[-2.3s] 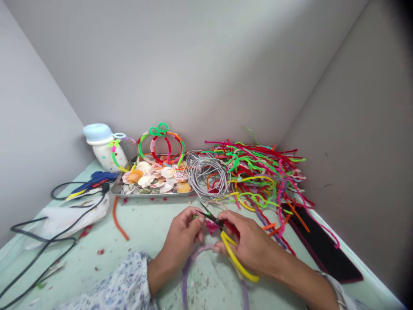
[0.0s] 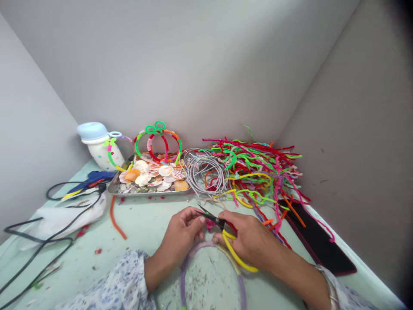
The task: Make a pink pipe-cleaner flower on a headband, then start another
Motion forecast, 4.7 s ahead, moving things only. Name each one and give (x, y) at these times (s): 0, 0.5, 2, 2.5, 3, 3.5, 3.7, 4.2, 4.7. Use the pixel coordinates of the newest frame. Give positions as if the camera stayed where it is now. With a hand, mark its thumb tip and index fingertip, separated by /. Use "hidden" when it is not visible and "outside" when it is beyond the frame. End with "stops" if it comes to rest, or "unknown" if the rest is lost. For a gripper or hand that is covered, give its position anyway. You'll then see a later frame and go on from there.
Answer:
scissors with yellow and red handles: (228, 232) (228, 234) (233, 226) (240, 219) (237, 222) (230, 231) stops
short green pipe-cleaner piece: (206, 214) (205, 215) (201, 213) (197, 203) (199, 202) (207, 211) (208, 213) (209, 217) (208, 217)
left hand: (207, 218)/(208, 218) (205, 222)/(207, 220) (202, 209)/(200, 206) (199, 205)/(197, 209) (198, 205)/(197, 205) (208, 213)/(204, 216) (208, 214)/(205, 216) (207, 216)/(205, 219) (208, 217)/(206, 220)
right hand: (220, 237)/(221, 228) (219, 239)/(221, 230) (223, 229)/(225, 225) (228, 221)/(233, 221) (223, 229)/(228, 223) (219, 235)/(222, 228) (218, 235)/(221, 228) (218, 236)/(222, 232) (219, 235)/(223, 234)

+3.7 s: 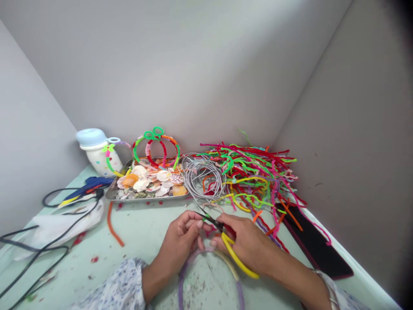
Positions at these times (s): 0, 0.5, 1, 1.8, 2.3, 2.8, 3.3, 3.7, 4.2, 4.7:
right hand: (215, 241)/(219, 233) (216, 241)/(220, 238) (217, 241)/(221, 240) (217, 242)/(225, 244) (216, 240)/(220, 234) (212, 245)/(216, 234) (212, 246)/(217, 234) (212, 244)/(218, 239) (217, 238)/(223, 238) (214, 245)/(218, 235)

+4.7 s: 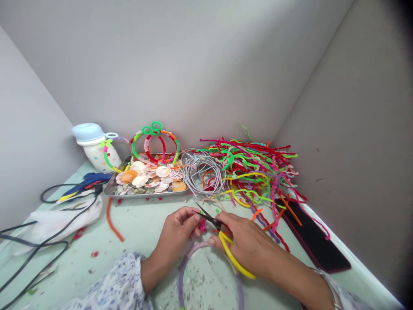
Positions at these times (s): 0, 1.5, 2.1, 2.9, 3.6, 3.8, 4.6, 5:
scissors with yellow and red handles: (225, 234) (239, 223) (260, 230) stops
pink pipe-cleaner flower: (202, 226) (202, 226) (202, 226) (205, 222) (196, 211) (197, 212) (200, 219) (202, 222)
left hand: (204, 215)/(203, 216) (200, 212)/(198, 213) (188, 208)/(189, 199) (197, 210)/(197, 209) (201, 213)/(199, 215) (201, 215)/(200, 217) (204, 221)/(209, 220) (203, 219)/(206, 224)
right hand: (214, 240)/(218, 230) (231, 228)/(229, 218) (268, 234)/(254, 224) (209, 212)/(207, 209) (209, 214)/(206, 217) (211, 214)/(209, 218) (209, 217)/(201, 216) (210, 218)/(200, 212)

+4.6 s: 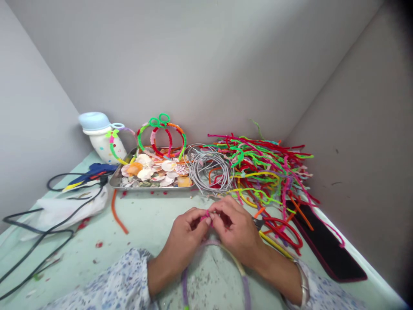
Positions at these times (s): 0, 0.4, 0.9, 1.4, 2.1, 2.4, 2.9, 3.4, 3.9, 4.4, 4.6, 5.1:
pink pipe-cleaner flower: (208, 217) (211, 221) (210, 220) (210, 223) (210, 225) (209, 225) (210, 224) (210, 222) (209, 224) (212, 230) stops
left hand: (212, 219)/(217, 219) (211, 217)/(214, 222) (209, 218)/(215, 221) (209, 218)/(214, 221) (210, 220)/(215, 225) (209, 222)/(212, 229) (211, 223)/(215, 223) (211, 218)/(214, 223) (209, 219)/(212, 224) (212, 225)/(215, 232) stops
right hand: (217, 215)/(209, 214) (218, 217)/(208, 210) (216, 217)/(210, 214) (217, 218)/(211, 216) (215, 217)/(213, 218) (215, 219)/(213, 221) (216, 218)/(214, 220) (214, 217)/(211, 216) (213, 218)/(209, 213) (217, 222)/(210, 222) (218, 223)/(211, 224) (219, 223)/(212, 225)

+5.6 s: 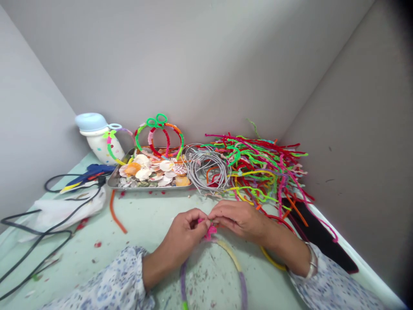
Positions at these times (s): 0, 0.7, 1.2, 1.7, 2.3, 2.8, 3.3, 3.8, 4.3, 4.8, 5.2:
pink pipe-cleaner flower: (209, 228) (208, 227) (208, 228) (207, 217) (207, 220) (208, 221) (209, 222) (208, 222) (207, 222) (208, 224) (206, 215)
left hand: (211, 221)/(211, 230) (212, 223)/(211, 228) (210, 224)/(209, 230) (207, 212)/(209, 211) (206, 211)/(211, 219) (207, 213)/(212, 216) (209, 214)/(213, 214) (208, 212)/(211, 217) (206, 214)/(209, 218) (206, 215)/(209, 218) (203, 206)/(209, 208)
right hand: (217, 221)/(207, 221) (214, 225)/(207, 224) (214, 224)/(208, 224) (210, 213)/(210, 210) (209, 213)/(211, 211) (210, 214)/(211, 211) (210, 213)/(211, 211) (209, 214)/(209, 212) (210, 213)/(207, 212) (208, 214)/(205, 214) (212, 204)/(210, 206)

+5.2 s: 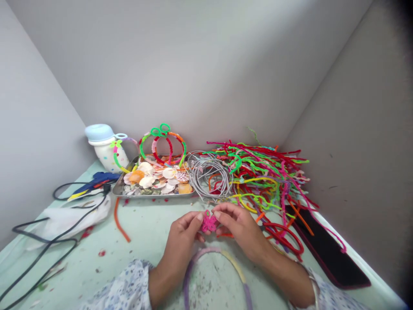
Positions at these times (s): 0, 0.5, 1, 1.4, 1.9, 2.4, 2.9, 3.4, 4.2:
pink pipe-cleaner flower: (209, 223) (210, 228) (211, 230) (210, 232) (213, 227) (213, 229) (209, 222) (189, 202) (203, 216)
left hand: (206, 214)/(212, 216) (212, 221)/(214, 224) (212, 222)/(214, 221) (211, 224)/(212, 227) (212, 224)/(213, 223) (212, 224)/(211, 225) (214, 224)/(214, 222) (191, 201)/(190, 201) (208, 216)/(204, 217)
right hand: (214, 212)/(212, 214) (213, 220)/(212, 223) (213, 224)/(212, 226) (212, 226)/(210, 228) (213, 220)/(213, 223) (214, 220)/(212, 221) (214, 221)/(213, 223) (207, 222)/(202, 224) (219, 213)/(221, 211)

